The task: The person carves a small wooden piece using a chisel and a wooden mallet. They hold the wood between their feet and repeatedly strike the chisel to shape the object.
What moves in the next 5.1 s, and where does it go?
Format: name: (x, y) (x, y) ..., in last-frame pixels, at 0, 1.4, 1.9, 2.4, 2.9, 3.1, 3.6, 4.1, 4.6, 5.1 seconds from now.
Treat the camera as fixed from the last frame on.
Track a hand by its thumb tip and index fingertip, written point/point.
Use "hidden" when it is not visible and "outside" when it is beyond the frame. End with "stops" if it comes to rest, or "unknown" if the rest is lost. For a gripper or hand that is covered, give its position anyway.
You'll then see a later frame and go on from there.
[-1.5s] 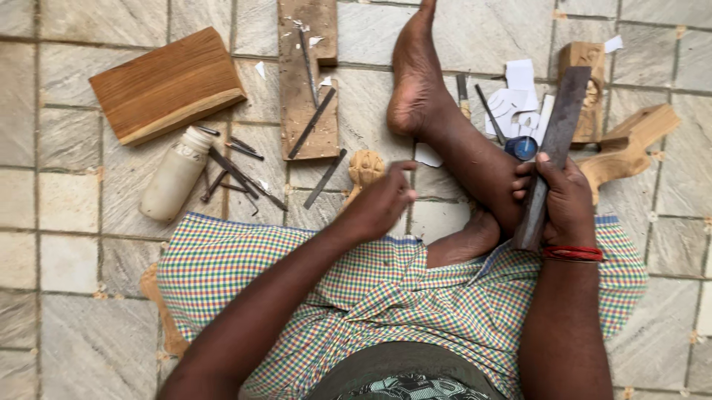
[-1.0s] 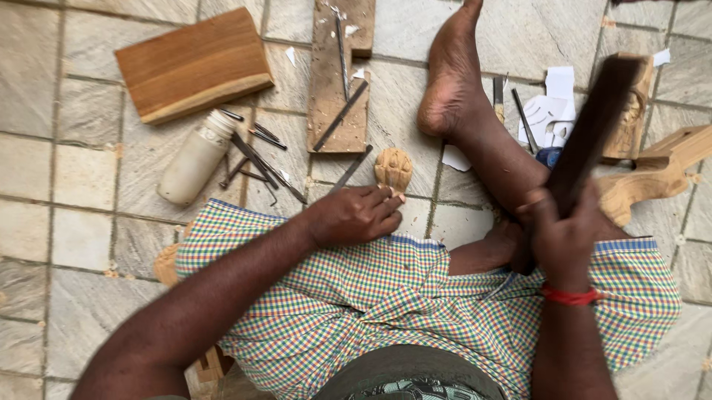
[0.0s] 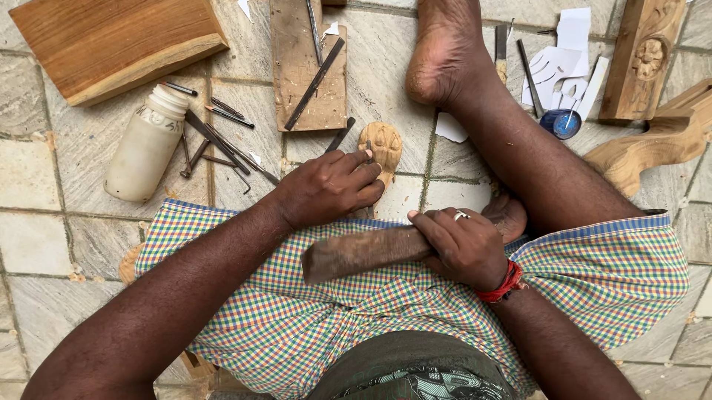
dark wooden mallet stick: (398, 244) (406, 225) (406, 227) (403, 226) (399, 233) (401, 235) (401, 225) (399, 208) (398, 257) (411, 248)
thin metal chisel: (370, 183) (367, 178) (365, 176) (363, 176) (357, 176) (364, 179) (363, 172) (368, 178) (374, 184) (380, 181)
left hand: (365, 186)/(373, 178) (357, 190)/(378, 177) (360, 185)/(377, 176) (356, 181)/(376, 176) (357, 176)/(374, 172) (353, 185)/(371, 179) (354, 183)/(377, 174) (358, 161)/(378, 157) (370, 182)/(380, 181) (376, 185)/(391, 177)
right hand: (420, 245)/(415, 206) (425, 236)/(415, 197) (424, 237)/(413, 198) (423, 237)/(411, 199) (413, 238)/(409, 202) (416, 239)/(411, 200) (415, 237)/(409, 201) (414, 223)/(416, 193) (419, 257)/(409, 223) (427, 245)/(421, 210)

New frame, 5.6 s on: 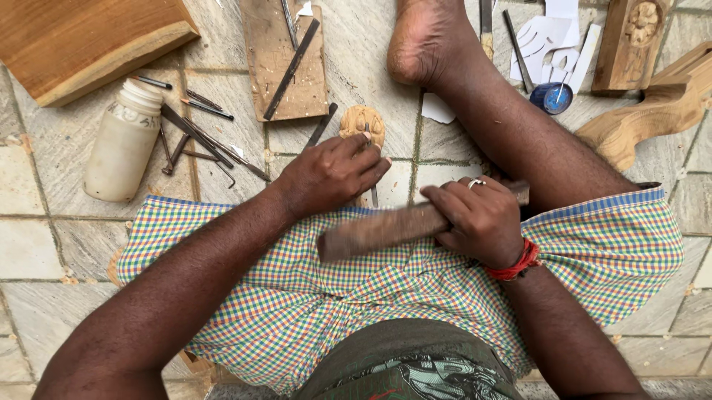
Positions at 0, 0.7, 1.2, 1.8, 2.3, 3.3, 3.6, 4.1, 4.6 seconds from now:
dark wooden mallet stick: (421, 220) (413, 208) (414, 206) (417, 211) (415, 207) (410, 222) (408, 232) (412, 218) (407, 215)
thin metal chisel: (370, 164) (371, 159) (370, 155) (371, 151) (356, 150) (363, 141) (358, 170) (365, 166) (365, 161)
left hand: (367, 167)/(384, 157) (366, 158)/(387, 148) (365, 156)/(387, 146) (363, 154)/(386, 142) (361, 135)/(377, 126) (363, 146)/(380, 135) (356, 170)/(377, 161) stops
right hand: (436, 221)/(426, 189) (424, 211)/(420, 178) (425, 206)/(425, 182) (433, 207)/(433, 185) (418, 208)/(428, 188) (422, 213)/(423, 196) (423, 226)/(418, 202) (421, 222)/(415, 184) (418, 226)/(417, 189)

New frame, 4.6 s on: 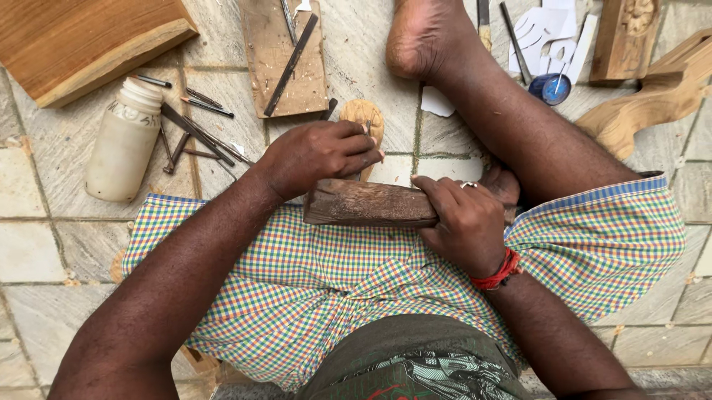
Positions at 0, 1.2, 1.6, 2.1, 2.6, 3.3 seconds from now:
dark wooden mallet stick: (406, 207) (399, 221) (399, 209) (401, 205) (398, 226) (404, 192)
thin metal chisel: (363, 154) (364, 155) (362, 152) (365, 148) (363, 148) (368, 135)
left hand: (353, 159)/(378, 152) (349, 154)/(379, 151) (346, 154)/(378, 149) (351, 154)/(379, 148) (355, 145)/(382, 141) (361, 145)/(383, 131)
right hand: (417, 218)/(415, 180) (408, 224)/(411, 189) (412, 219)/(413, 191) (414, 218)/(416, 194) (408, 220)/(414, 198) (415, 207)/(420, 180)

